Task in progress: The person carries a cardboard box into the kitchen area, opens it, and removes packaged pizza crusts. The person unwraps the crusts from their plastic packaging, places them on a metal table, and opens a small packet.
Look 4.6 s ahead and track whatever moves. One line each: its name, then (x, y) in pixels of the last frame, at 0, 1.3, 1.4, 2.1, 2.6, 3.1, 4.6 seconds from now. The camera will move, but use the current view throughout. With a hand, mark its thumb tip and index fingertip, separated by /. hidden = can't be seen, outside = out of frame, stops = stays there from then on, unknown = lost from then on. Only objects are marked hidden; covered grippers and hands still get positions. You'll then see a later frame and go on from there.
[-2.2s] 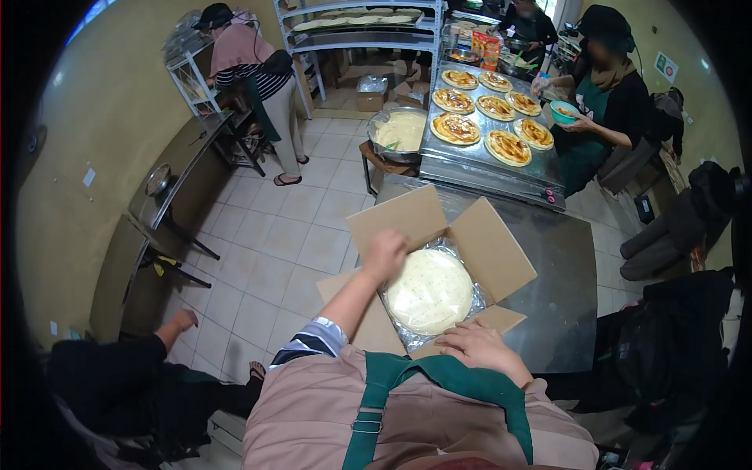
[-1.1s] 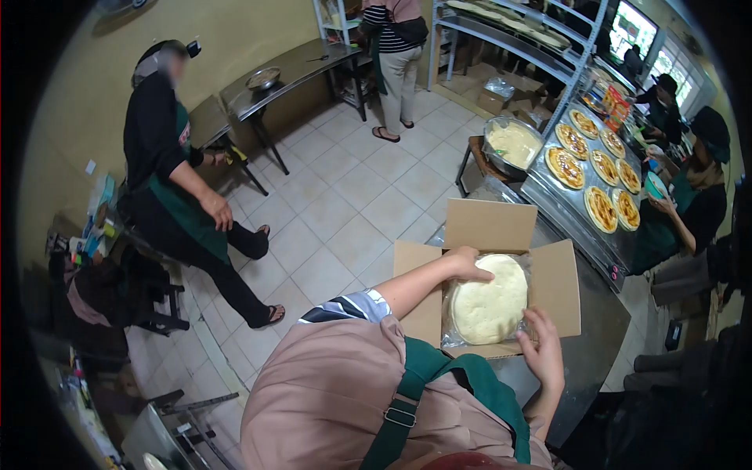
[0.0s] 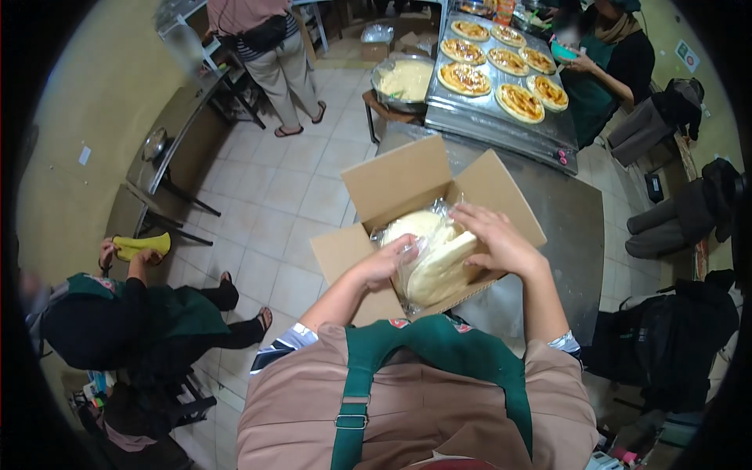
round pizza crust: (447, 269) (598, 216) (622, 226) (541, 248) stops
round pizza crust: (437, 256) (616, 215) (640, 226) (537, 299) (537, 299) (537, 299) hidden
round pizza crust in plastic: (410, 233) (426, 246) (417, 234) (379, 227) (429, 245) (681, 225) (520, 271)
round pizza crust: hidden hidden hidden (410, 175) (435, 231) (708, 215) (541, 247)
left hand: (418, 248)/(423, 245) (408, 252)/(408, 225) (393, 240)/(392, 211) (321, 232)/(364, 184) (364, 229)/(383, 220) (400, 224)/(403, 213) (432, 240)/(428, 211)
right hand: (471, 258)/(458, 223) (629, 259)/(645, 249) (640, 261)/(655, 255) (550, 249)/(570, 200) (483, 255)/(463, 230) (638, 284)/(660, 284) (561, 268)/(577, 263)

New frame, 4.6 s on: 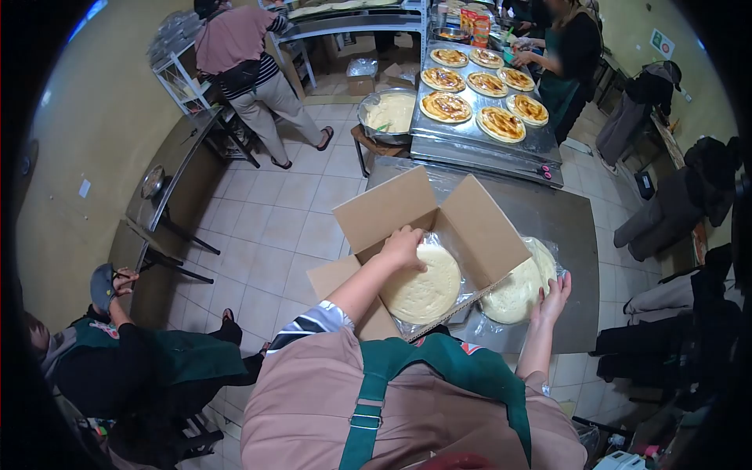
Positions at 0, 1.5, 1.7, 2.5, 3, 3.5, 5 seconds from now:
open cardboard box: (419, 256) (419, 256) (419, 256) (413, 244) (477, 259) stops
round pizza crust in plastic: (512, 289) (512, 288) (512, 288) (512, 288) (461, 306) stops
round pizza crust: (531, 263) (540, 275) (540, 275) (540, 275) (540, 275) (533, 290) (609, 274)
round pizza crust: (421, 283) (607, 243) (616, 286) (573, 300) (584, 307) stops
round pizza crust in plastic: hidden (421, 284) (425, 286) (384, 250) (429, 205) (526, 202) (512, 223)
left hand: (422, 267)/(416, 240) (413, 240)/(409, 233) (413, 271)/(402, 251) (372, 251)/(352, 240) (364, 216)/(347, 205) (456, 215)/(436, 198) (515, 266)/(498, 263)
right hand: (551, 281)/(568, 274) (620, 279)/(639, 276) (631, 305)/(644, 305) (544, 314)/(555, 312) (490, 314)/(492, 302) (535, 273)/(544, 255) (616, 287)/(616, 279)

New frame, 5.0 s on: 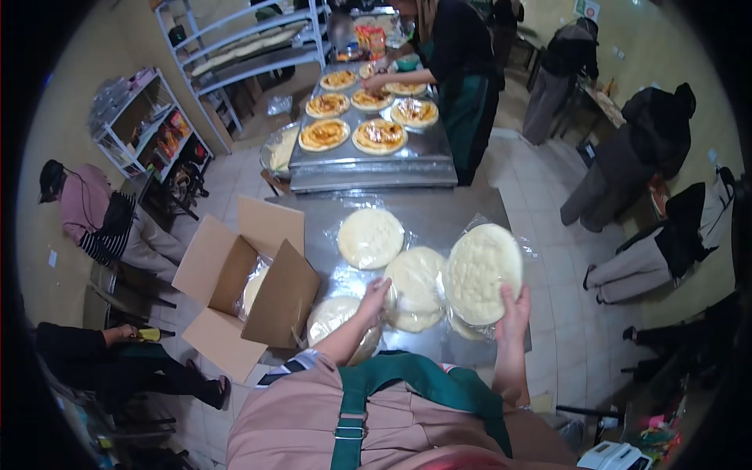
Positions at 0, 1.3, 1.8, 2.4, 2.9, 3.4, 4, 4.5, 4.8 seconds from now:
round pizza crust: (483, 274) (451, 276) (450, 280) (473, 307) (493, 326) (431, 263) (420, 267) (382, 251) (376, 251)
left hand: (390, 281)/(380, 280) (399, 265)/(409, 246) (403, 269)/(410, 246) (405, 275)/(421, 259) (415, 286)/(436, 273) (378, 266)/(385, 244) unknown
right hand: (506, 286)/(509, 274) (509, 248)/(513, 234) (520, 255)/(523, 245) (563, 277)/(570, 265) (597, 318)/(601, 313) (496, 282)/(540, 248) (474, 270)/(501, 250) (514, 252)/(512, 247) (464, 259)/(465, 239)

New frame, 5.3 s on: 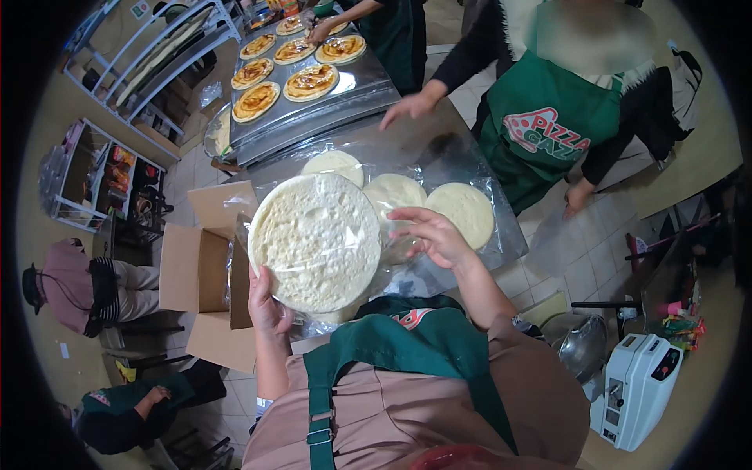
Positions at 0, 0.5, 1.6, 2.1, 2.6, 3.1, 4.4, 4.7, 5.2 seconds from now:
round pizza crust: (395, 200) (395, 200) (389, 212) (359, 201) (372, 210) (363, 235) (313, 257) (336, 250) (328, 276)
round pizza crust: (315, 242) (375, 273) (435, 130) stops
clear plastic wrappers: hidden (326, 267) (313, 312) (326, 276) (344, 291) (327, 299) hidden hidden hidden
left hand: (262, 267)/(265, 246) (322, 243)/(328, 239) (276, 300)/(280, 301) (300, 211)/(332, 211) (338, 254)/(349, 226) (357, 267)/(363, 229) (258, 295)/(249, 251) (270, 280)/(269, 246) (288, 330)/(275, 301)
right hand: (411, 230)/(396, 215) (400, 256)/(389, 244) (406, 189)/(420, 173) (375, 257)/(344, 257) (402, 195)/(400, 159) (337, 202)/(333, 183) (477, 177)/(442, 152) (430, 207)/(413, 194) (460, 245)/(455, 227)

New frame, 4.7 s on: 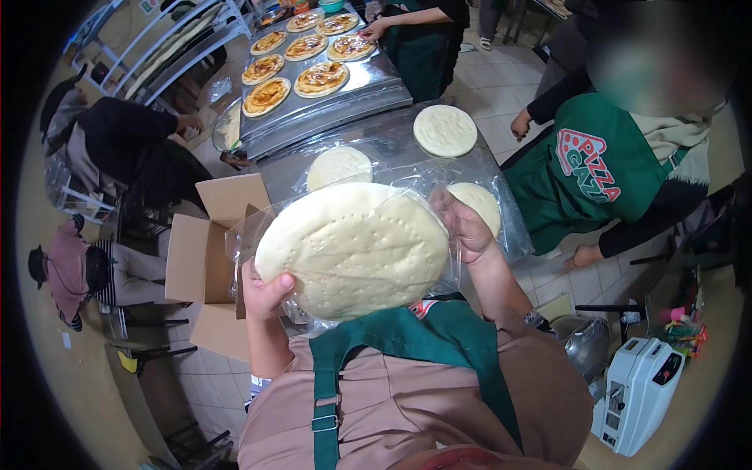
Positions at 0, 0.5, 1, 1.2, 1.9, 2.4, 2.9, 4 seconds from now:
round pizza crust: (353, 249) (341, 264) (367, 283) (364, 270) (444, 157) stops
round pizza crust: (472, 209) (472, 209) (472, 209) (472, 209) (469, 221) (469, 220) (378, 243) (368, 243)
clear plastic wrappers: hidden hidden hidden hidden (256, 286) (359, 309) (355, 301) (361, 301)
left hand: (287, 278)/(285, 244) (305, 329)/(292, 299) (314, 329)/(306, 288) (267, 270)/(281, 260) (188, 336)/(197, 341) (330, 268)/(343, 275) (336, 239)/(352, 235) (341, 255)/(352, 251)
right hand: (447, 209)/(429, 196) (474, 247)/(470, 230) (434, 301)/(410, 260) (421, 288)/(408, 261) (475, 193)/(490, 189) (492, 218)/(497, 217) (413, 282)/(402, 268) (409, 231)/(419, 233)

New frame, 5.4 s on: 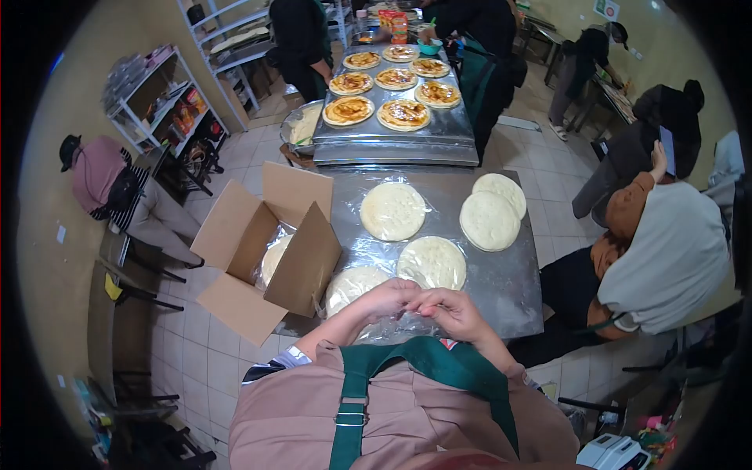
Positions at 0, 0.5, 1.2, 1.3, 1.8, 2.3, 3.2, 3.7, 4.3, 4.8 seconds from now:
round pizza crust: (431, 266) (431, 266) (431, 266) (431, 266) (431, 266) (431, 266) (411, 250) (408, 273) (411, 264) (509, 258)
round pizza crust: (402, 320) (401, 314) (413, 282) (438, 264) (456, 281) (512, 265) stops
clear plastic wrappers: (385, 329) (391, 337) (375, 335) (363, 318) (334, 293) (305, 276) (372, 311) (364, 319) (366, 304) (384, 289)
left hand: (423, 289)/(424, 303) (424, 297)/(421, 310) (407, 305)/(406, 301) (381, 273)/(374, 262) (378, 256)/(386, 257) (217, 254)/(241, 269) (335, 222)/(386, 227) (368, 269)/(397, 255) (397, 265)/(403, 252) (413, 269)/(418, 238)
right hand: (428, 311)/(424, 312) (436, 290)/(435, 278) (437, 294)/(447, 277) (462, 289)/(471, 273) (492, 312)/(492, 283) (522, 289)/(512, 288) (440, 290)/(433, 282) (456, 252)/(464, 234) (464, 254)/(469, 262) (514, 267)/(514, 268)

